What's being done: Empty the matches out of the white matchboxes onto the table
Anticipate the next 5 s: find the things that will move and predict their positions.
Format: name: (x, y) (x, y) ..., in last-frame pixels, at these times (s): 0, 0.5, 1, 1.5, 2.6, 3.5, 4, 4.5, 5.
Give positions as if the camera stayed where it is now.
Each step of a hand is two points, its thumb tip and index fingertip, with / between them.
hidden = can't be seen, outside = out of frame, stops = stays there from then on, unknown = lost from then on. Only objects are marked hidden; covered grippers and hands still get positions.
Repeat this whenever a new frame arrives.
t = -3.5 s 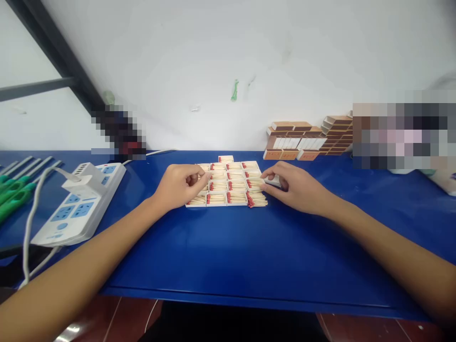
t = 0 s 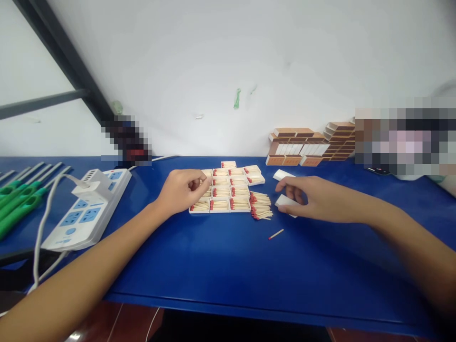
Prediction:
white matchbox tray: (286, 203) (289, 163) (286, 173) stops
white matchbox tray: (255, 180) (255, 180) (255, 180) (255, 180) (258, 180) (258, 191) (274, 164) (291, 164) (287, 169)
red-tipped match: (276, 234) (276, 234) (276, 234) (259, 197) hidden hidden hidden hidden hidden
right hand: (280, 207)/(279, 196) (288, 170)/(299, 171) (285, 245)/(281, 235) (261, 202)/(269, 206) (256, 185)/(263, 183) (258, 193)/(266, 190) (277, 168)/(281, 162) (299, 155)/(297, 164) (294, 166)/(296, 171)

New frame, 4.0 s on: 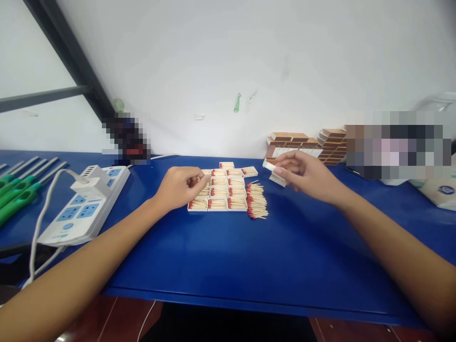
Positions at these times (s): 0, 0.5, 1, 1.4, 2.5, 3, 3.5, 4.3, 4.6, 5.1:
white matchbox tray: (278, 180) (278, 180) (278, 180) (278, 180) (278, 180) (270, 183) (285, 187) (290, 192) (291, 196) (288, 195)
white matchbox tray: (282, 174) (282, 174) (282, 174) (282, 174) (282, 174) (279, 177) (288, 180) (285, 182) stops
white matchbox tray: (271, 166) (287, 167) (283, 172) (283, 172) (291, 171) hidden hidden (279, 174) stops
right hand: (274, 170)/(277, 165) (294, 159)/(292, 167) (290, 168)/(291, 174) (287, 171)/(290, 176) (293, 171)/(296, 176) (273, 175)/(284, 179) (286, 183)/(289, 178) (291, 182)/(280, 177) (291, 184)/(277, 179) (290, 191)/(277, 180)

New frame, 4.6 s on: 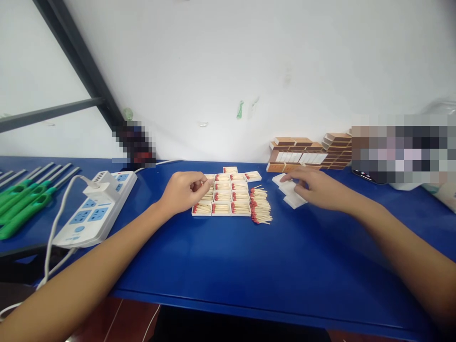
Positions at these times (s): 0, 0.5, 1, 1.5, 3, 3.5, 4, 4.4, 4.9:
white matchbox tray: (288, 188) (289, 188) (299, 183) hidden (307, 181) stops
white matchbox tray: (279, 180) (280, 179) (297, 175) hidden hidden hidden hidden hidden hidden
left hand: (208, 182)/(202, 192) (208, 182)/(202, 192) (205, 177)/(200, 186) (198, 170)/(191, 180) stops
right hand: (296, 188)/(281, 183) (294, 196)/(281, 184) (298, 188)/(295, 181) (256, 174)/(252, 171) (260, 179)/(260, 184) (261, 176)/(261, 181) (253, 184)/(259, 183) (257, 175)/(259, 178) (254, 186)/(256, 182)

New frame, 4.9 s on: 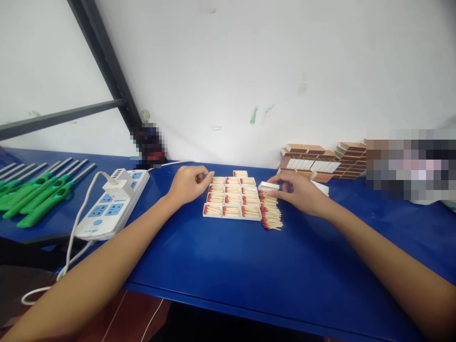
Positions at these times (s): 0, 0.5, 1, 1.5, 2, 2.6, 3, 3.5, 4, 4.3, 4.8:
white matchbox tray: (269, 187) (268, 190) (290, 178) (289, 190) (283, 191) stops
white matchbox tray: (240, 174) (240, 174) (240, 174) (240, 174) (240, 174) (241, 172) (240, 173) (251, 173) (265, 189) (265, 187) (271, 179)
left hand: (213, 173)/(205, 183) (213, 174)/(205, 183) (213, 174)/(206, 183) (212, 173)/(205, 183) (207, 169)/(200, 180) (202, 168)/(196, 179) (200, 167)/(193, 178) (201, 168)/(195, 178) stops
right hand: (266, 190)/(268, 185) (267, 195)/(268, 183) (289, 173)/(288, 175) (283, 189)/(289, 188) (257, 172)/(258, 175) (234, 179)/(236, 170) (232, 180)/(235, 171) (239, 175)/(241, 168) (257, 180)/(259, 179) (263, 190)/(264, 186) (270, 183)/(269, 179)

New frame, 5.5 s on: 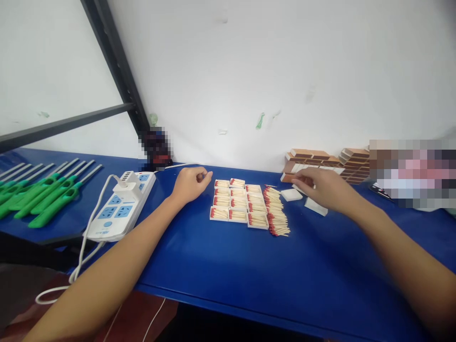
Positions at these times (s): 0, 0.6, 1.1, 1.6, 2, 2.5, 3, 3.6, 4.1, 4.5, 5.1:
white matchbox tray: (237, 182) (237, 183) (241, 179) (250, 180) (257, 177) (270, 181) (270, 180) (270, 186) (304, 182) (327, 231) (327, 231)
right hand: (291, 181)/(292, 185) (233, 188)/(236, 183) (238, 180)/(238, 176) (245, 181)/(248, 180) (254, 178)/(257, 177) (266, 179)/(268, 179) (270, 183)/(274, 185) (267, 191)/(266, 185) (298, 179)/(294, 182) (291, 178)/(293, 182) (272, 182)/(268, 186)

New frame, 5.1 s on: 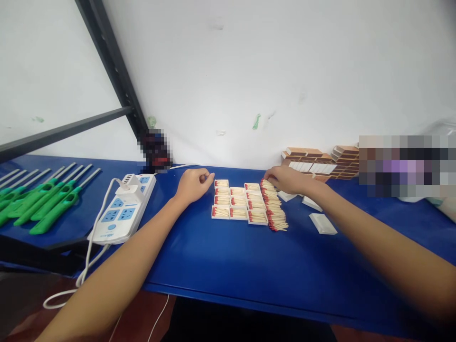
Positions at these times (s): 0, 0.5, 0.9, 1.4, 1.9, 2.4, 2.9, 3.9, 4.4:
white matchbox tray: (252, 186) (252, 186) (252, 186) (251, 186) (250, 184) (267, 172) (266, 176) (266, 179) (264, 180)
right hand: (270, 180)/(266, 184) (284, 190)/(283, 191) (280, 190)/(278, 192) (254, 184)/(253, 183) (250, 178)/(251, 181) (269, 170)/(265, 167) (264, 176)/(269, 178) (265, 176)/(266, 179) (263, 181)/(267, 179)

